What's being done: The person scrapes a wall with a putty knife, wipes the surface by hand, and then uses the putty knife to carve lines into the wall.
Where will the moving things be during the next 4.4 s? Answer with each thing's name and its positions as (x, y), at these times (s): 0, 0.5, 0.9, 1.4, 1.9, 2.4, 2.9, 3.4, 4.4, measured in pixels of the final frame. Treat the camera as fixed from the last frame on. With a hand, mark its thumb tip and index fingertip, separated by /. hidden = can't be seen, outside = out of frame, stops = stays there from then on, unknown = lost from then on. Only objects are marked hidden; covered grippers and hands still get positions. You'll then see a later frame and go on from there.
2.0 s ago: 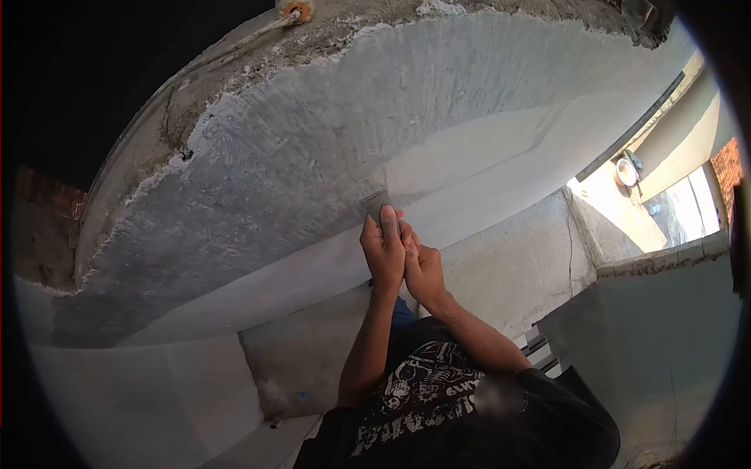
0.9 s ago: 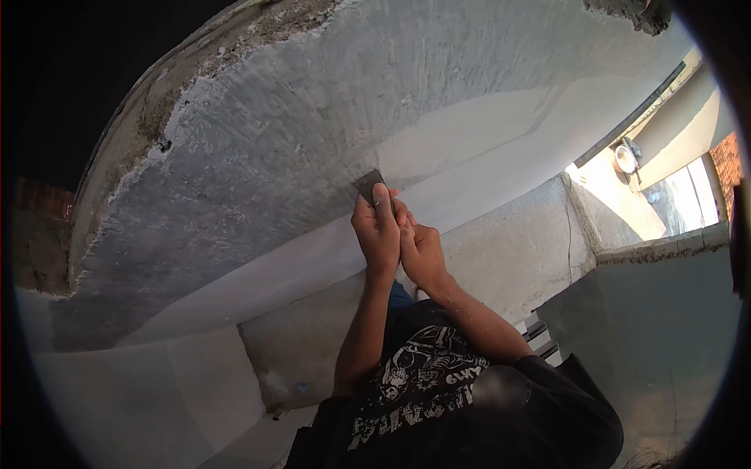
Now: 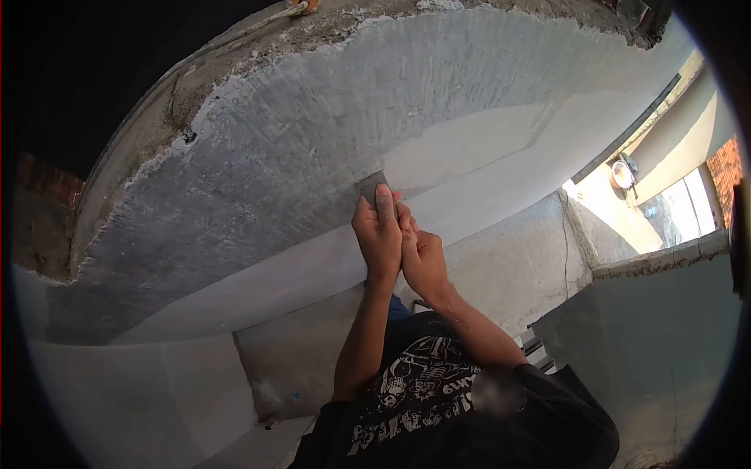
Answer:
putty knife with wooden handle: (380, 198) (382, 199) (383, 196) (383, 205) (379, 203) (376, 196) (375, 185) (406, 242) (488, 322)
left hand: (383, 185)/(397, 199) (384, 185)/(400, 200) (387, 182)/(399, 196) (381, 193)/(399, 209) (382, 191)/(395, 207) (379, 185)/(393, 200) (378, 169)/(395, 187) (405, 228)/(408, 241) (368, 210)/(391, 181)
right hand: (403, 231)/(399, 249) (405, 230)/(402, 248) (403, 227)/(403, 250) (401, 234)/(399, 252) (398, 233)/(395, 253) (397, 230)/(395, 252) (399, 217)/(392, 239) (417, 250)/(418, 266) (488, 318)/(481, 329)

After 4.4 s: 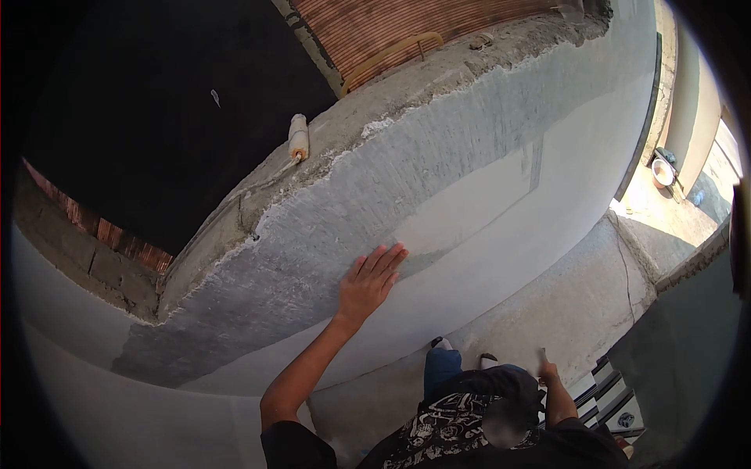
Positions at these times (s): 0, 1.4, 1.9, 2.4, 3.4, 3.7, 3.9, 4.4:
putty knife with wooden handle: (543, 363) (453, 263) (441, 263) (426, 270) (431, 269) (426, 274) (443, 262) (430, 279)
left hand: (396, 275)/(406, 250) (301, 303)/(301, 282) (287, 322)/(295, 304) (296, 317)/(305, 296) (294, 318)/(304, 298) (294, 319)/(304, 299) stops
right hand: (543, 359)/(537, 371) (450, 284)/(455, 257) (436, 268)/(446, 254) (421, 277)/(430, 266) (423, 277)/(429, 267) (422, 278)/(429, 268) (437, 267)/(444, 259) (423, 282)/(433, 268)

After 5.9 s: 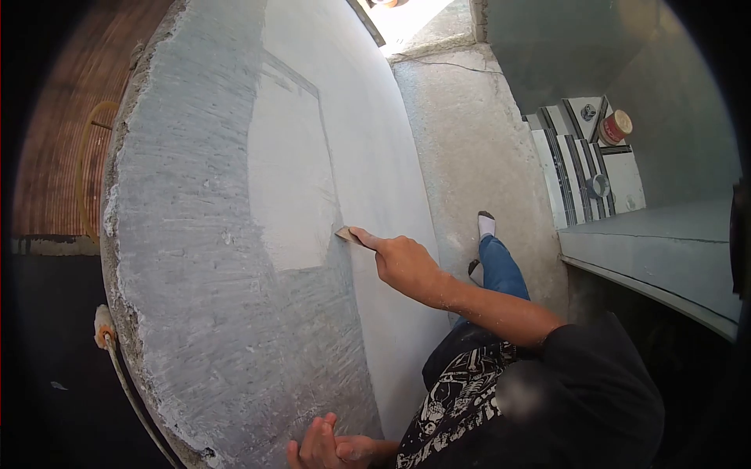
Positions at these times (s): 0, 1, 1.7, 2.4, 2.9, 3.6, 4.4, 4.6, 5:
putty knife with wooden handle: (360, 240) (362, 268) (414, 266) (432, 98) (437, 21) outside (314, 23) (311, 26) (323, 22)
left hand: (348, 456)/(324, 428) (342, 445)/(328, 427) (323, 345)/(269, 345) (285, 282)/(220, 271) (193, 63)/(190, 21) (202, 67)/(199, 39) (217, 74)/(201, 46) (218, 71)/(200, 47) (220, 66)/(198, 47)
right hand: (388, 252)/(359, 226) (373, 296)/(361, 257) (402, 265)/(404, 271) (447, 114)/(425, 97) (452, 24)/(434, 22) outside outside/(326, 11) outside/(319, 16) outside/(330, 12)

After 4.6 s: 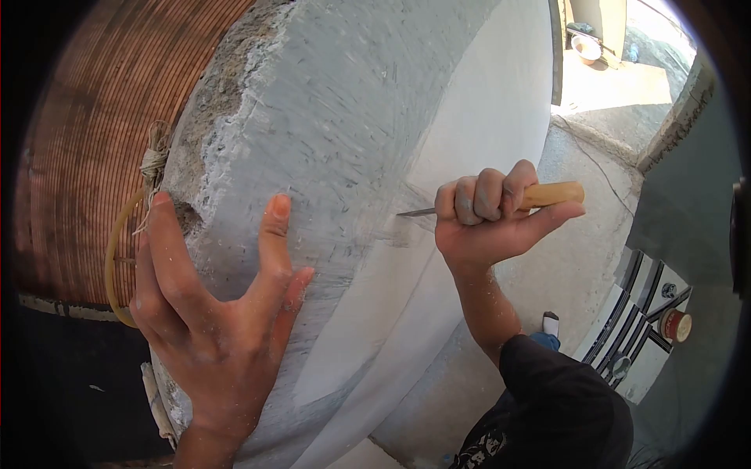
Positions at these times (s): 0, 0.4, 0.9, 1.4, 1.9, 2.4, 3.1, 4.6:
putty knife with wooden handle: (493, 203) (515, 197) (509, 196) (512, 202) (502, 200) (481, 192) (483, 229) (460, 221)
left hand: (301, 274)/(275, 208) (305, 274)/(271, 209) (301, 271)/(275, 205) (302, 269)/(274, 205) (298, 269)/(275, 205) (298, 269)/(274, 204) (277, 257)/(269, 208) (263, 252)/(261, 204)
right hand: (583, 211)/(515, 204) (596, 210)/(535, 202) (583, 206)/(513, 199) (597, 220)/(539, 208) (586, 210)/(519, 204) (563, 179)/(492, 190) (635, 300)/(507, 238) (623, 254)/(484, 242)

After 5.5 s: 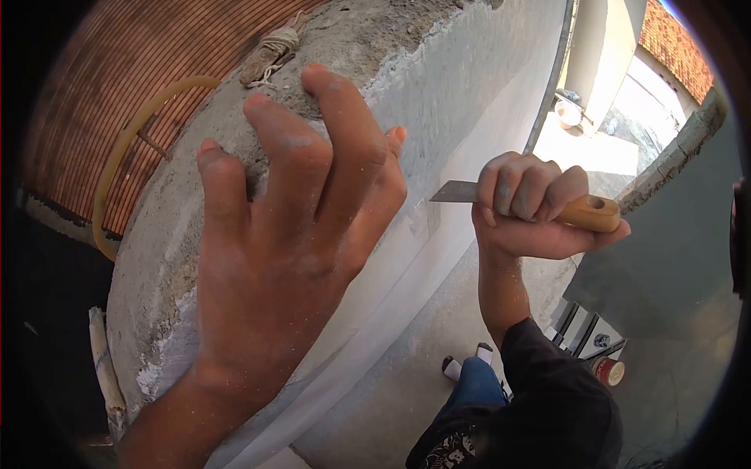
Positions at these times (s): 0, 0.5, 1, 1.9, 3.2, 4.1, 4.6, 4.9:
left hand: (325, 197)/(372, 139) (327, 193)/(372, 139) (325, 194)/(368, 138) (370, 208)/(385, 137) (361, 209)/(383, 143) stops
right hand: (624, 235)/(549, 220) (611, 232)/(535, 214) (607, 242)/(550, 216) (574, 228)/(533, 197) (578, 230)/(540, 198) (580, 232)/(540, 198) (580, 235)/(542, 212) (581, 231)/(543, 210)

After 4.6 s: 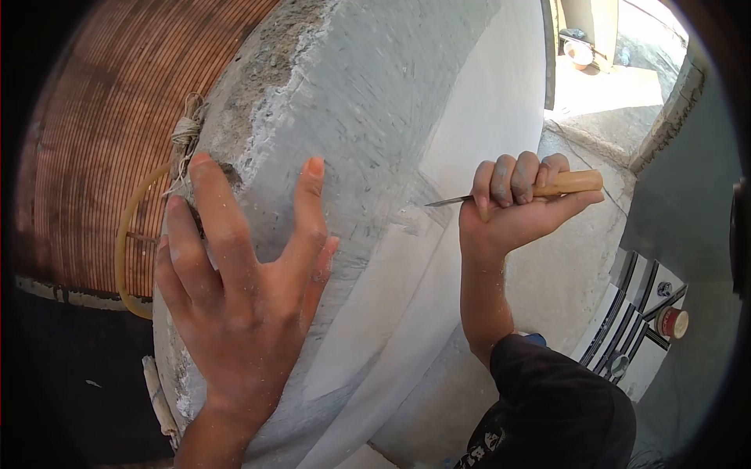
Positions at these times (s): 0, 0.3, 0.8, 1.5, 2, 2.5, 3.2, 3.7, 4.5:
putty knife with wooden handle: (514, 190) (525, 189) (526, 190) (496, 180) (494, 188) (494, 182) (526, 181) (519, 182) (518, 190)
right hand: (598, 202)/(542, 186) (598, 197)/(543, 183) (598, 209)/(549, 180) (573, 186)/(511, 167) (567, 193)/(508, 178) (564, 184)/(505, 173) (595, 196)/(548, 170) (591, 189)/(538, 173) (586, 205)/(539, 185)

